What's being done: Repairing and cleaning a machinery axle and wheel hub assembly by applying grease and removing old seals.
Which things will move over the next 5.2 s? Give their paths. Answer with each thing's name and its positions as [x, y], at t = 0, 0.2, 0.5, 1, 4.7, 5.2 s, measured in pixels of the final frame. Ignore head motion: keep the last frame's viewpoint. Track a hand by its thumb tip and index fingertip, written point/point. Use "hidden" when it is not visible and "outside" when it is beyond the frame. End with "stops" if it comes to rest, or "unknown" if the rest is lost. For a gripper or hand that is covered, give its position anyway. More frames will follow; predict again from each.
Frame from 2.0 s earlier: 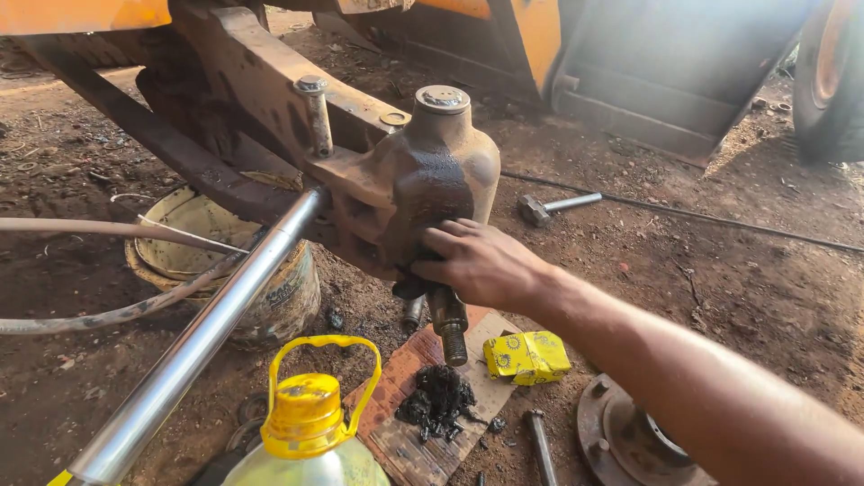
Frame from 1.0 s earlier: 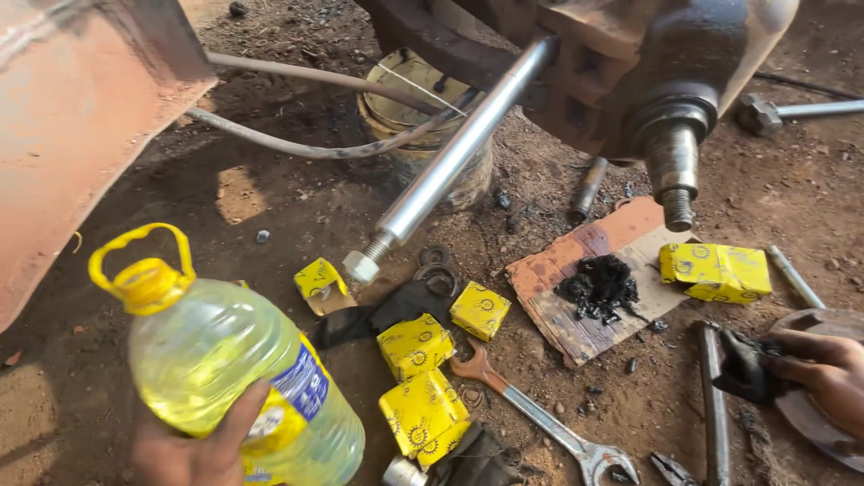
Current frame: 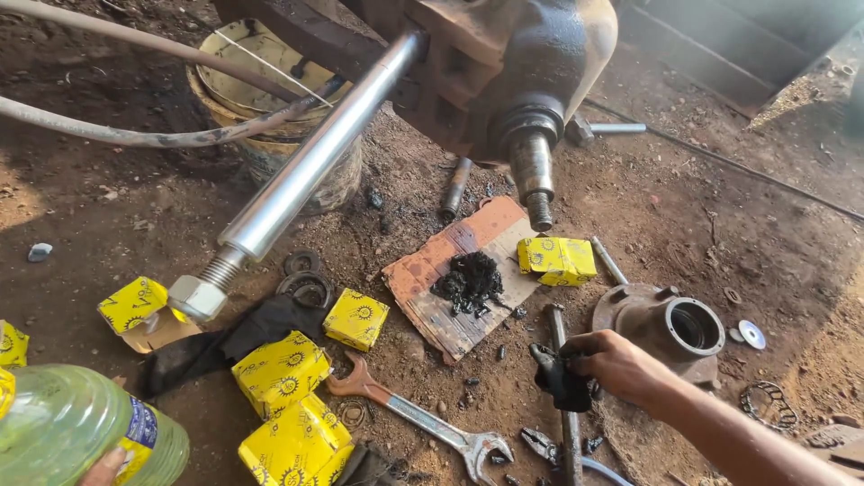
clear plastic bottle with yellow cap and handle: [50, 467] [61, 457] [76, 446] [87, 432] hidden hidden
small black greasy rag: [563, 377] [544, 384] [527, 374] [527, 374] hidden hidden
grey-brown wiping cloth: [367, 468] [367, 468] [367, 468] [367, 468] [520, 255] [501, 168]
right hand: [569, 365]/[554, 361] [563, 374]/[551, 365] [567, 374]/[558, 355] [562, 377]/[556, 366] [560, 278]/[553, 259] [532, 187]/[519, 169]

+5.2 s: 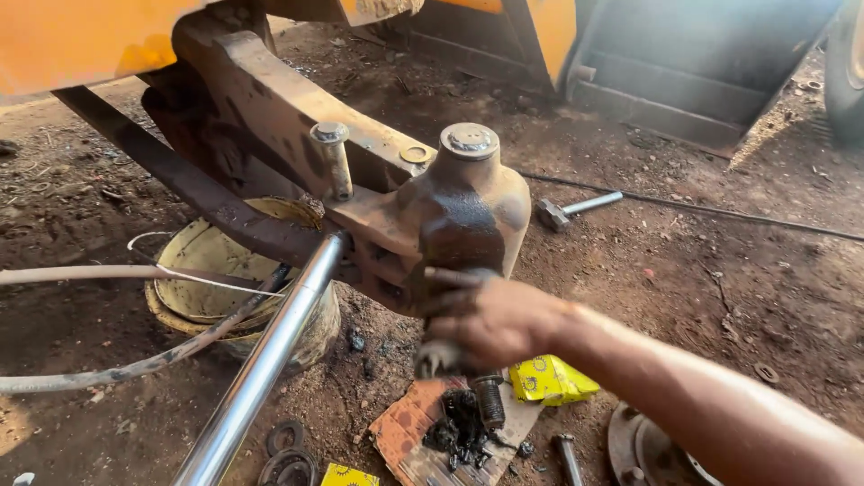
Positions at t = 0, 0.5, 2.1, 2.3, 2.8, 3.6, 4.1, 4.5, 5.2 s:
grey-brown wiping cloth: [443, 324] [499, 338] [447, 389] [444, 403] [472, 431] [470, 440] [525, 428] [576, 417] [491, 444]
right hand: [457, 371]/[442, 352] [510, 357]/[496, 349] [450, 434]/[492, 388] [454, 377]/[461, 354] [489, 410]/[459, 396] [484, 433]/[472, 422] [530, 470]/[515, 445] [582, 421]/[577, 393] [489, 414]/[481, 409]

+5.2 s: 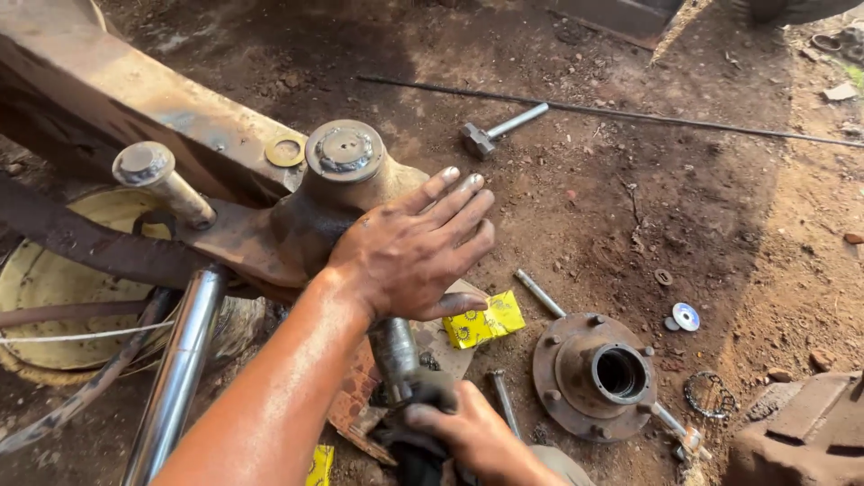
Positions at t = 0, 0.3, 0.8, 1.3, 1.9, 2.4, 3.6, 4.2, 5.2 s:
grey-brown wiping cloth: [419, 425] [480, 391] [416, 392] [437, 425] outside outside outside stops
left hand: [489, 311]/[479, 228] [490, 316]/[482, 228] [495, 319]/[489, 233] [495, 317]/[495, 227] outside/[524, 467] outside unknown
right hand: [408, 416]/[404, 403] [467, 395]/[456, 386] [435, 479]/[440, 466] [456, 440]/[434, 418] [506, 415]/[477, 418] outside outside outside outside

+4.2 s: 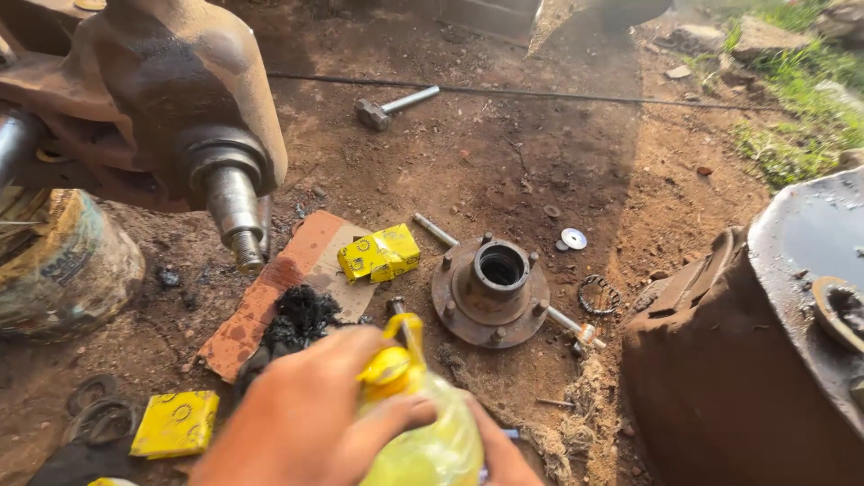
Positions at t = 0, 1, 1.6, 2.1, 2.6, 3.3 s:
clear plastic bottle with yellow cap and handle: [419, 425] [538, 403] [540, 404] [623, 341] [311, 469] outside
right hand: outside/[418, 440] [545, 400]/[530, 404] [554, 419]/[539, 405] [618, 355]/[645, 304] [367, 399]/[318, 400] [326, 462]/[311, 392]

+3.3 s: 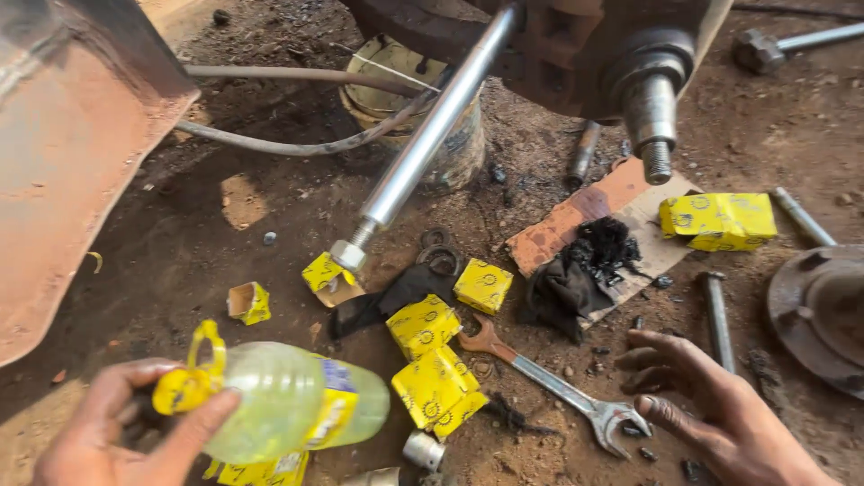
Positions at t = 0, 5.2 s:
grey-brown wiping cloth: [567, 290] [739, 239]
long dark cloth: [396, 296] [498, 337]
left hand: [222, 397]/[183, 374] [465, 314]/[464, 300]
right hand: [637, 405]/[630, 338] [737, 286]/[719, 269]

